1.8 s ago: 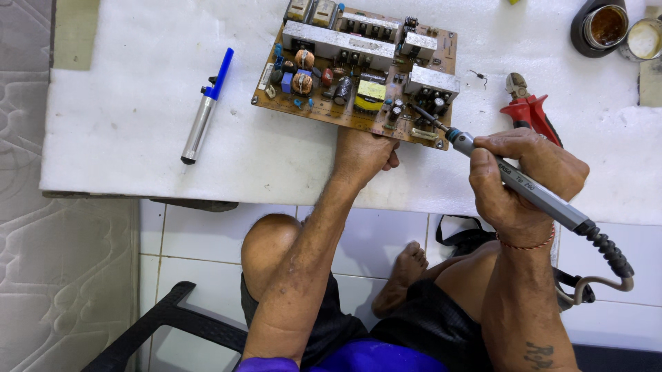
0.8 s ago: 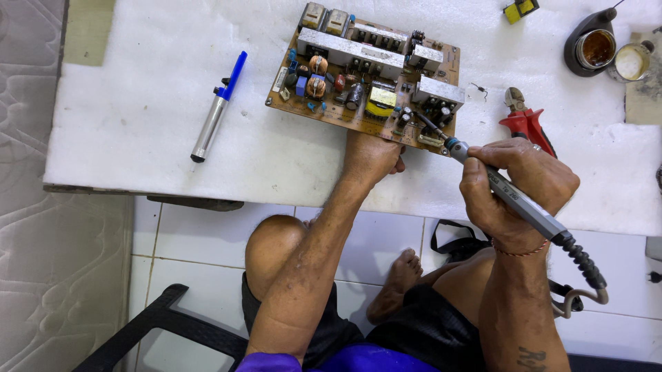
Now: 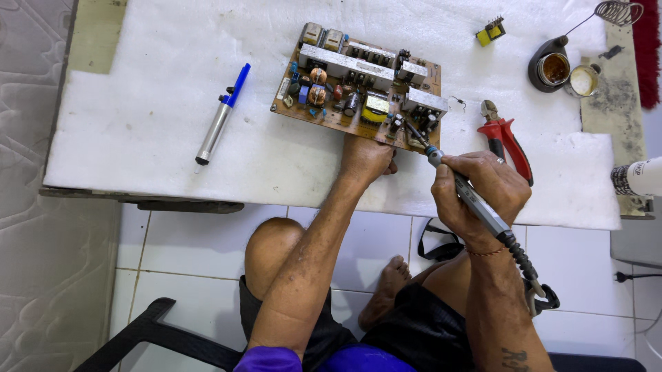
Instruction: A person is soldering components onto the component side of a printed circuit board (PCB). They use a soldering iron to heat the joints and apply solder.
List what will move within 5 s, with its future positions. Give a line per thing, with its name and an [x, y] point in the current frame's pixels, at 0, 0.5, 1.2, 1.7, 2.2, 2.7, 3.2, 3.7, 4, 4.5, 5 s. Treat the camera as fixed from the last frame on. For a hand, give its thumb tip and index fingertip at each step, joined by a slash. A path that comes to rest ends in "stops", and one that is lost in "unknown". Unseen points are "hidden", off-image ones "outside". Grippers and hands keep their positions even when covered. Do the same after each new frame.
gray soldering iron: [465, 191] [464, 192] [457, 199] [452, 198] [453, 198] [454, 199] [459, 198] [461, 199] [452, 195] [462, 197] [489, 180]
right hand: [444, 162]/[444, 166] [448, 163]/[445, 166] [440, 168]/[438, 170] [435, 170]/[433, 170] [438, 168]/[436, 169] [437, 170]/[436, 171] [441, 168]/[437, 167] [443, 168]/[440, 168] [437, 168]/[434, 168] [442, 166]/[440, 169] [467, 153]/[461, 153]

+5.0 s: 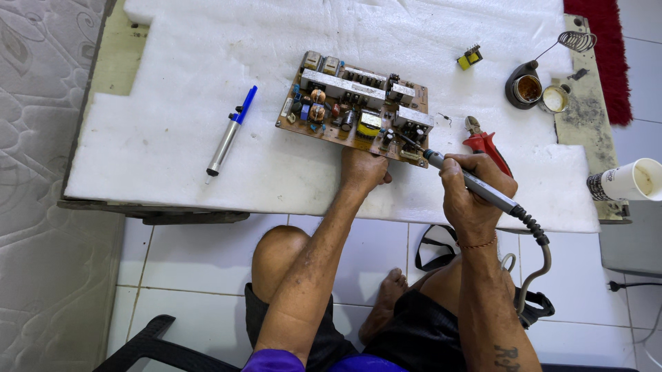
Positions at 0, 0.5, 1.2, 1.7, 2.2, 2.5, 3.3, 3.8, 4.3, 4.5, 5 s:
brown printed circuit board: [357, 106] [358, 107] [358, 107] [357, 106] [356, 107] [355, 108] [341, 70] [326, 72] [331, 75] stops
gray soldering iron: [473, 182] [465, 189] [478, 176] [453, 134] [417, 94] [408, 104] [414, 64] [386, 50] [469, 78] [490, 122] [455, 135]
left hand: [384, 159]/[391, 169] [389, 152]/[394, 164] [387, 154]/[388, 167] [389, 155]/[391, 163] [387, 152]/[391, 160] [387, 155]/[391, 162] [388, 112]/[389, 122] [364, 114]/[371, 110] [363, 119]/[373, 109] [362, 113]/[374, 109] [368, 113]/[375, 115]
right hand: [452, 159]/[448, 160] [445, 164]/[441, 165] [453, 152]/[450, 152] [433, 119]/[448, 101] [397, 112]/[400, 89] [399, 126]/[393, 103] [402, 85]/[397, 65] [378, 70]/[367, 51] [448, 63]/[446, 35] [486, 110]/[470, 85] [432, 109]/[440, 114]

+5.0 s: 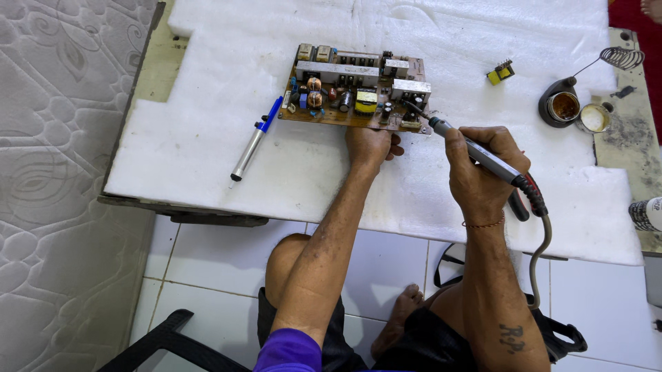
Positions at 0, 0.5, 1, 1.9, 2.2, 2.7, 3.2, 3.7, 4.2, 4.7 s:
gray soldering iron: [478, 153] [465, 149] [464, 136] [443, 162] [434, 164] [423, 180] [427, 183] [433, 182] [442, 178] [440, 180]
left hand: [390, 126]/[397, 129] [393, 126]/[400, 131] [395, 125]/[401, 130] [396, 122]/[403, 132] [396, 123]/[401, 134] [396, 139]/[400, 132] [400, 141]/[399, 134] stops
right hand: [455, 126]/[464, 132] [439, 123]/[447, 129] [444, 118]/[448, 120] [428, 139]/[431, 139] [419, 143]/[423, 143] [411, 158]/[417, 161] [414, 159]/[419, 163] [422, 159]/[426, 161] [430, 157]/[434, 158] [428, 157]/[432, 160]

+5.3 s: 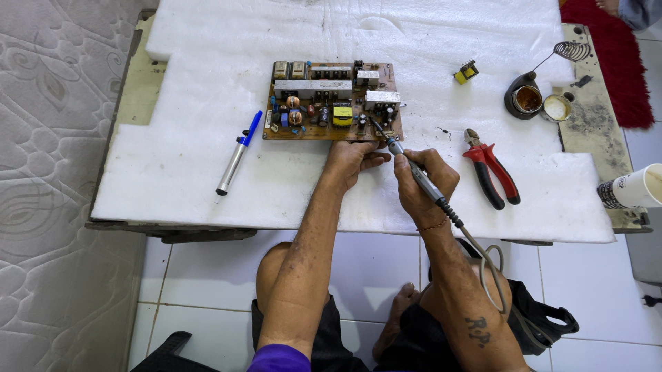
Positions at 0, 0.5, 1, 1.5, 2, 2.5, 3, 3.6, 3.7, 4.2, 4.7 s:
gray soldering iron: [418, 176] [405, 179] [398, 184] [397, 184] [408, 177] [412, 176] [408, 177] [417, 175] [417, 174] [423, 172] [411, 177]
right hand: [403, 154]/[407, 156] [391, 157]/[396, 161] [385, 163]/[390, 168] [386, 164]/[389, 168] [396, 157]/[400, 159] [400, 155]/[404, 159] [395, 155]/[399, 159] [404, 156]/[408, 159] [404, 155]/[409, 160] [409, 152]/[413, 156] [398, 156]/[402, 160]

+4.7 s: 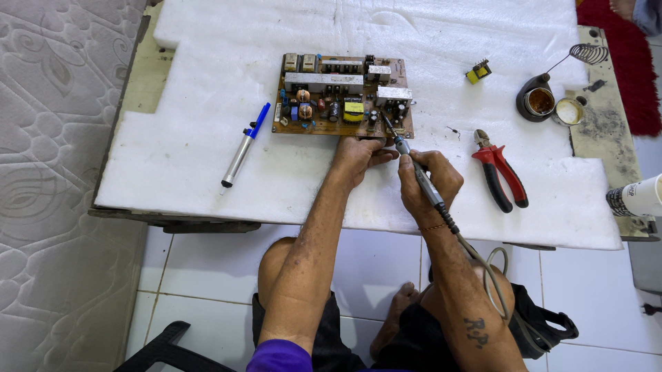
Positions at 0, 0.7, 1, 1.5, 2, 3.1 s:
gray soldering iron: [420, 176] [429, 175] [419, 179] [410, 181] stops
right hand: [408, 154]/[412, 159] [415, 153]/[418, 157] [407, 155]/[410, 160] [397, 159]/[401, 164] [397, 162]/[400, 169] [398, 156]/[401, 163]

